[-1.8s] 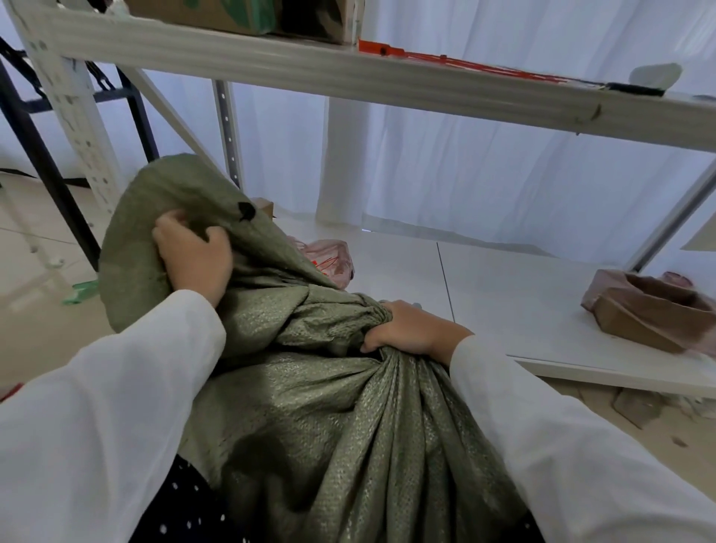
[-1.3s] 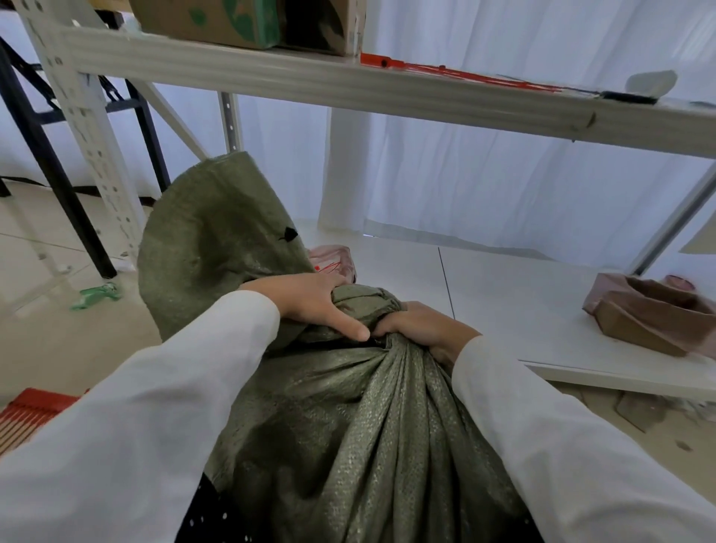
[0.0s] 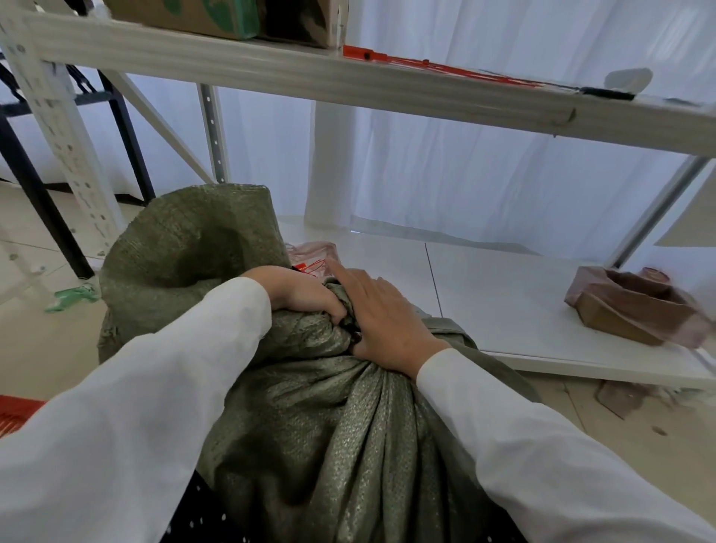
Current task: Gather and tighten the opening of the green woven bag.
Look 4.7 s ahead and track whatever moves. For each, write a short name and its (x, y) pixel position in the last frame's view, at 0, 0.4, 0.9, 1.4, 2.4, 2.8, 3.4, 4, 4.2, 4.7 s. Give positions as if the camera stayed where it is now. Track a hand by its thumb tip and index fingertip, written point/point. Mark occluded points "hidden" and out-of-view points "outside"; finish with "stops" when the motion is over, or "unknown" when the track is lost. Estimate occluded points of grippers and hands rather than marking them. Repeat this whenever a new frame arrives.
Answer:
green woven bag: (324, 392) (325, 392) (335, 391) (345, 397) (351, 378) (357, 374) (353, 387) (349, 399) (351, 400) (343, 403)
left hand: (338, 322)/(330, 325) (340, 324)/(330, 323) (349, 320)/(367, 262) (334, 273)/(358, 269) (338, 304)/(347, 277) (350, 323)/(361, 250) (344, 273)/(359, 232) (357, 315)/(377, 287) (352, 308)/(351, 299) (342, 306)/(338, 300)
right hand: (351, 340)/(327, 256) (340, 330)/(319, 261) (348, 309)/(350, 310) (323, 340)/(333, 299) (360, 291)/(361, 288) (350, 304)/(348, 301) (341, 327)/(335, 335) (335, 346)/(330, 349) (334, 342)/(336, 341) (330, 331)/(350, 299)

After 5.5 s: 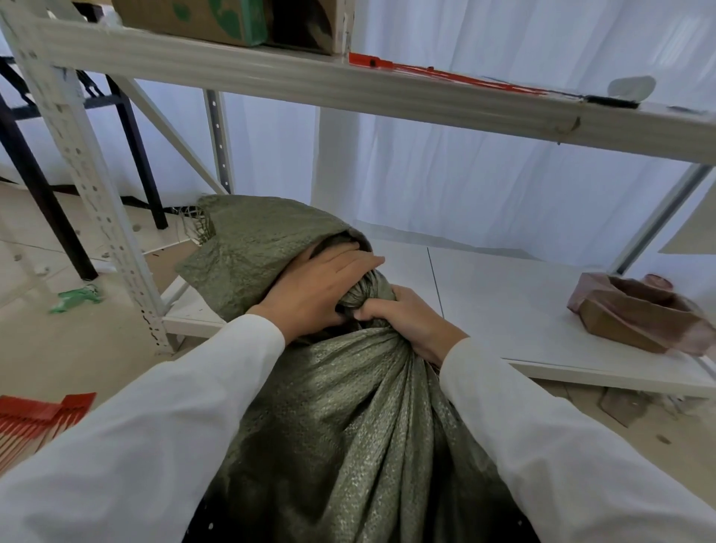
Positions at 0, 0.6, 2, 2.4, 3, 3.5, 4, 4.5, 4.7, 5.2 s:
green woven bag: (352, 397) (349, 405) (334, 394) (334, 406) (328, 405) (340, 407) (347, 405) (356, 418) stops
left hand: (357, 309)/(382, 254) (341, 287)/(368, 250) (324, 317)/(339, 238) (331, 310)/(313, 301) (320, 315)/(313, 317) (316, 313)/(314, 314) (326, 300)/(332, 296) (347, 321)/(358, 329) (348, 323)/(360, 333) (343, 322)/(343, 340)
right hand: (353, 318)/(352, 311) (341, 318)/(362, 268) (354, 332)/(348, 332) (341, 334)/(342, 329) (339, 313)/(347, 263) (351, 333)/(367, 317) (359, 312)/(369, 276) (380, 300)/(374, 282) (375, 311)/(373, 298) (383, 336)/(375, 299)

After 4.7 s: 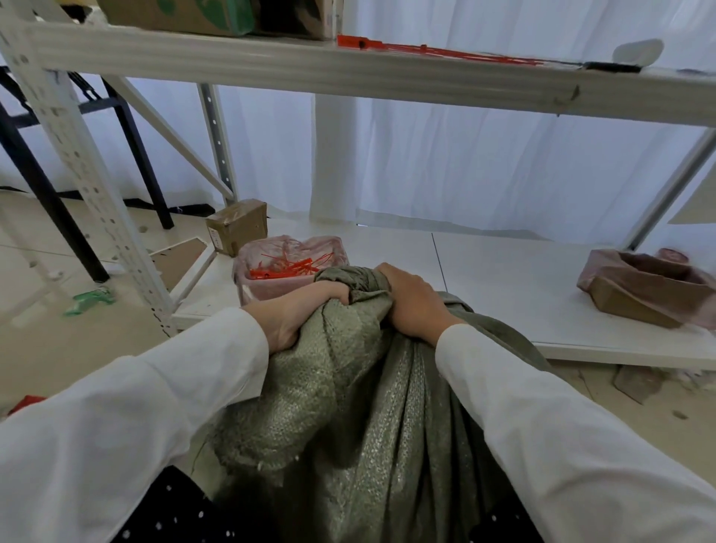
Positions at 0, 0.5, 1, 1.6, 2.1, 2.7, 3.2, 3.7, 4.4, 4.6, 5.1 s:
left hand: (347, 308)/(359, 318) (342, 308)/(342, 325) (342, 297)/(348, 304) (346, 285)/(349, 290) (344, 289)/(350, 296) (349, 292)/(356, 305) (340, 296)/(348, 308) (340, 302)/(351, 304) (325, 305)/(315, 310) (343, 345)/(354, 352) (360, 345)/(357, 354)
right hand: (375, 296)/(373, 284) (384, 320)/(375, 285) (351, 294)/(372, 310) (348, 290)/(349, 311) (322, 284)/(337, 320) (319, 321)/(330, 323) (330, 303)/(320, 322) (348, 341)/(375, 362) (372, 308)/(391, 293) (382, 317)/(391, 302) (381, 319)/(376, 311)

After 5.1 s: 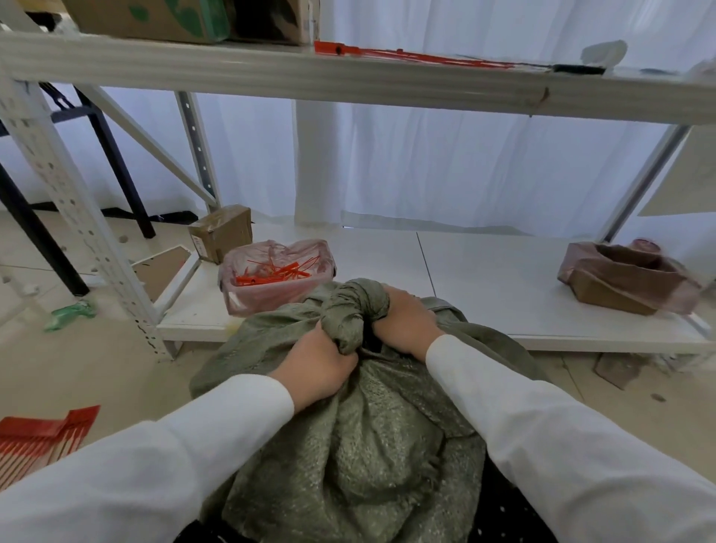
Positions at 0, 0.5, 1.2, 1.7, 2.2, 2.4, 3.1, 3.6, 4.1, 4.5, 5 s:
green woven bag: (364, 409) (370, 413) (384, 408) (377, 408) (378, 413) (375, 416) (380, 419) (397, 425) (395, 420) (398, 416) (406, 411)
left hand: (349, 346)/(346, 355) (354, 332)/(356, 336) (393, 335)/(343, 301) (395, 341)/(388, 303) (380, 339)/(362, 313) (389, 332)/(374, 304) (392, 359)/(389, 310) (433, 373)/(421, 309) (429, 330)/(423, 321) (419, 325)/(415, 314) (422, 316)/(418, 311)
right hand: (368, 320)/(363, 312) (347, 325)/(367, 297) (342, 301)/(376, 302) (355, 293)/(375, 302) (330, 309)/(379, 291) (340, 301)/(378, 284) (378, 343)/(367, 285) (408, 357)/(416, 281) (392, 374)/(416, 303) (382, 373)/(427, 306) (360, 367)/(421, 311)

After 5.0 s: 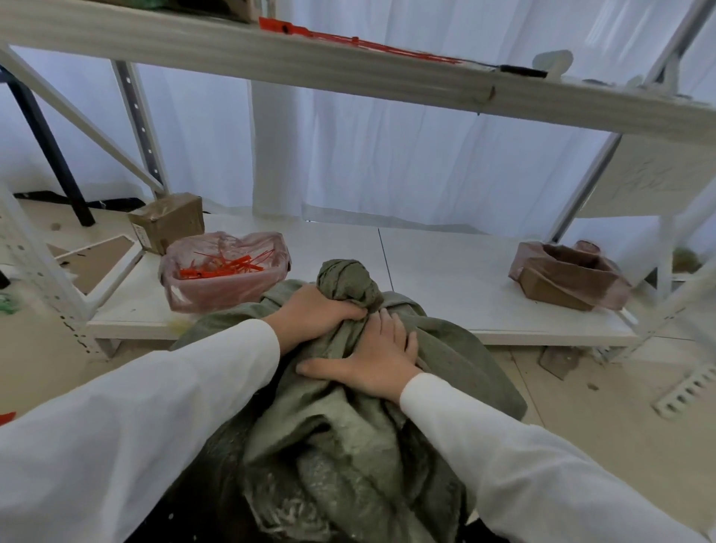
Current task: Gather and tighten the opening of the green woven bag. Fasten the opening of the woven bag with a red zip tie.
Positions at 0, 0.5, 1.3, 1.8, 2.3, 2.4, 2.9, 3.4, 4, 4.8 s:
green woven bag: (347, 409) (337, 403) (333, 408) (328, 412) (328, 411) (328, 411) (321, 409) (331, 411) (334, 404) (341, 397)
left hand: (367, 311)/(364, 306) (380, 321)/(369, 307) (358, 344)/(354, 318) unknown
right hand: (298, 365)/(368, 306) (331, 332)/(354, 300) (350, 361)/(349, 318) (294, 289)/(309, 286) (295, 273)/(306, 286) (304, 260)/(318, 283) (318, 276)/(336, 299) (333, 276)/(336, 290) (304, 333)/(349, 270) (338, 351)/(345, 316)

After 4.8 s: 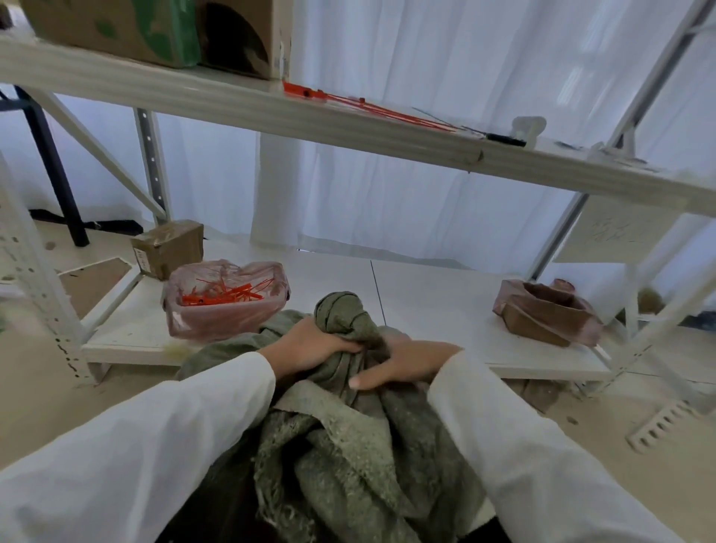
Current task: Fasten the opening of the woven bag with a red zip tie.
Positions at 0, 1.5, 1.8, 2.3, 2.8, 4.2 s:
green woven bag: (347, 425) (337, 388) (339, 395) (342, 420) (340, 427) (352, 434)
red zip tie: hidden (356, 102) (365, 110) (358, 273) (348, 305) hidden
left hand: (363, 347)/(366, 337) (359, 354)/(366, 349) (362, 356)/(365, 351) (366, 370)/(371, 355) (378, 381)/(369, 355) (373, 354)/(374, 346)
right hand: (347, 381)/(349, 348) (358, 100)/(364, 105) (372, 109)/(369, 112) (383, 293)/(373, 292) (372, 316)/(364, 317) (384, 352)/(384, 350)

